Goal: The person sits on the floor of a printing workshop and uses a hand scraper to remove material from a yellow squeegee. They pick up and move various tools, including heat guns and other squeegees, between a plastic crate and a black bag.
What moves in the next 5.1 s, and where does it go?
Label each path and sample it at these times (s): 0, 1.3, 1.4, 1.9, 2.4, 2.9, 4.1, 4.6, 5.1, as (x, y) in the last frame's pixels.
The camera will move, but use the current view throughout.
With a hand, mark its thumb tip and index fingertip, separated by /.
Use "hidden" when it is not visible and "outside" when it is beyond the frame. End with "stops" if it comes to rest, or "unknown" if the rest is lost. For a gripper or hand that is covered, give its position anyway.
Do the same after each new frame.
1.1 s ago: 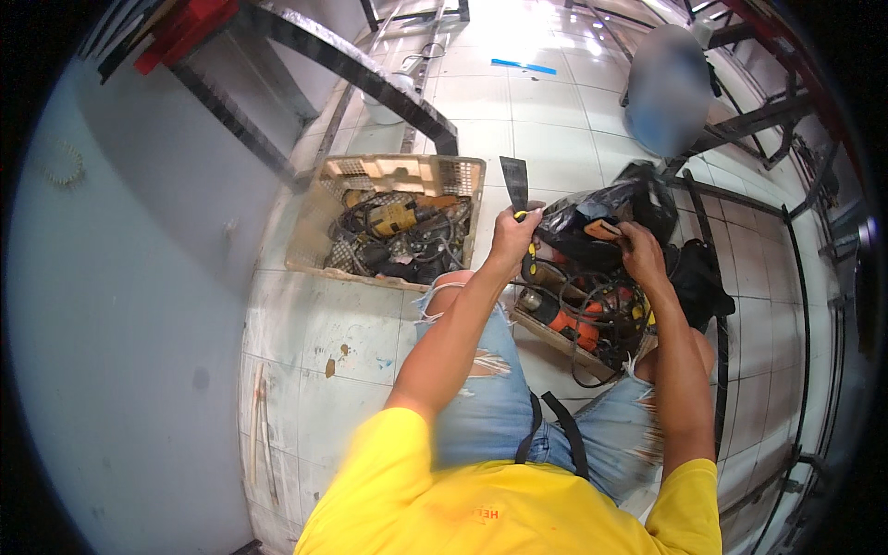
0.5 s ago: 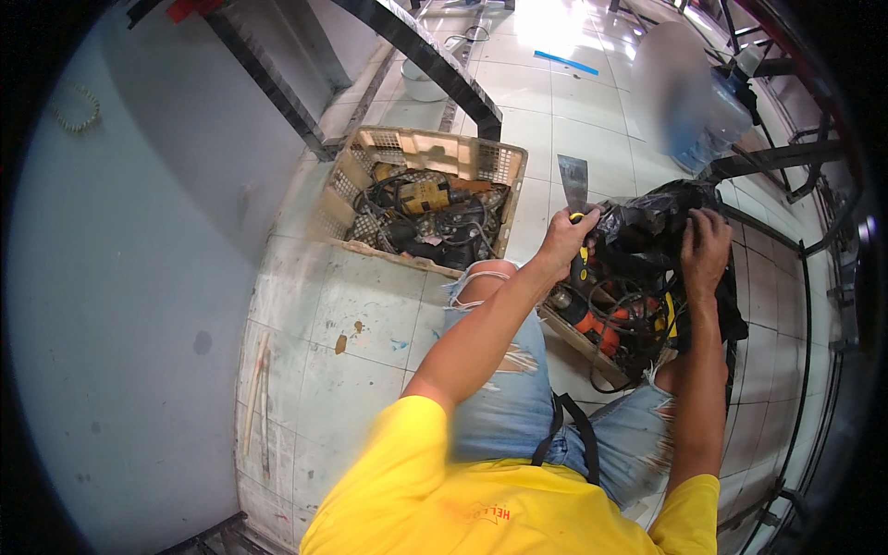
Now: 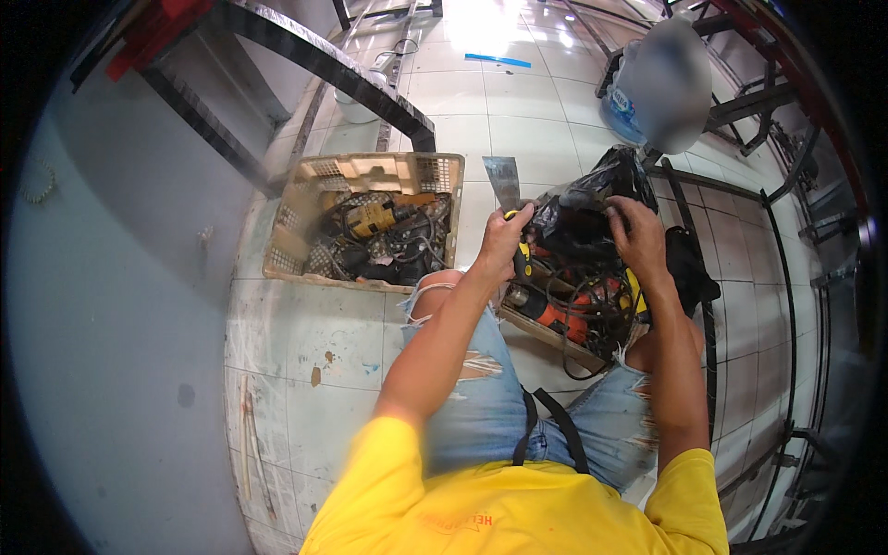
metal scraper with yellow-black handle: (511, 211) (633, 224) (633, 219) (644, 211) (650, 177) (636, 182) (703, 216) (692, 214) (687, 206)
black plastic bag: (590, 215) (571, 202) (571, 202) (571, 202) (571, 202) (577, 210) (586, 211) (571, 209) (582, 220)
dark strip with pink rag: hidden hidden hidden hidden (373, 194) (594, 170) hidden hidden hidden
small orange squeegee: hidden hidden hidden hidden (352, 270) (352, 270) hidden hidden (563, 197)
left hand: (533, 207)/(536, 208) (389, 273)/(384, 262) (393, 276)/(386, 262) (378, 265)/(378, 256) (365, 205)/(362, 202) (591, 186)/(581, 173) (354, 268)/(354, 255) (361, 257)/(357, 257) (573, 197)/(558, 188)
right hand: (610, 215)/(611, 202) (619, 244)/(610, 235) (621, 242)/(612, 234) (634, 229)/(626, 221) (636, 195)/(644, 182) (621, 192)/(633, 180) (681, 218)/(679, 218) (678, 219)/(677, 220) (670, 212)/(668, 211)

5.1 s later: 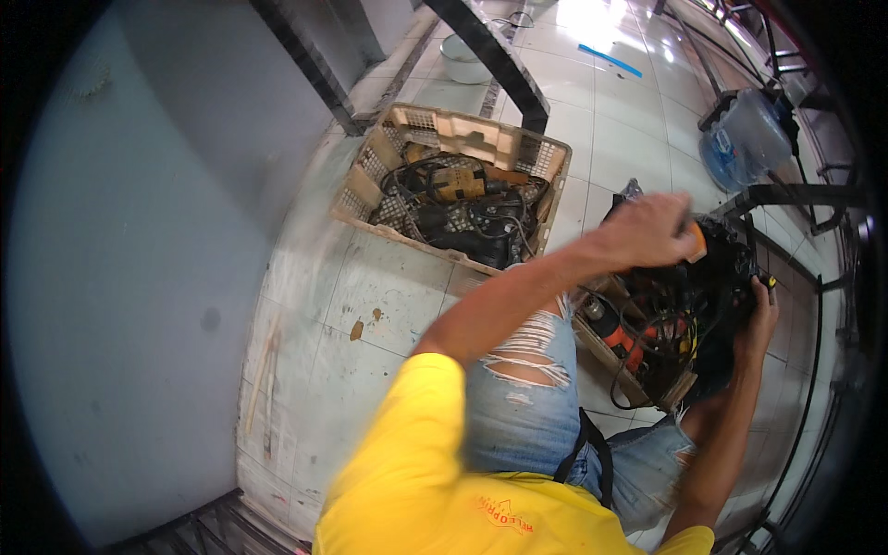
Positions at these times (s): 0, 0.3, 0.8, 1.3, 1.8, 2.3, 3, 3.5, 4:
metal scraper with yellow-black handle: (773, 280) (780, 282) (786, 293) (786, 300) (784, 299) (780, 299) (771, 294) (764, 280) (743, 269)
black plastic bag: (687, 261) (674, 244) (676, 247) (682, 253) (683, 246) (680, 239) (696, 246) (720, 265) (697, 248)
small grey tape roll: hidden hidden hidden hidden hidden hidden (519, 216) (667, 214) (636, 188)
left hand: (687, 235)/(673, 220) (703, 262)/(689, 251) (541, 218)/(537, 212) (489, 208)/(488, 201) (519, 235)/(522, 233) (524, 225)/(525, 215) (521, 219)/(523, 212) (669, 204)/(662, 192) (644, 179)/(638, 182)
right hand: (757, 280)/(755, 277) (762, 287)/(760, 287) (769, 298)/(767, 297) (769, 299)/(766, 299) (765, 299)/(764, 297) (760, 297)/(759, 298) (756, 289)/(755, 288) (747, 279)/(746, 276) (727, 271)/(728, 269)

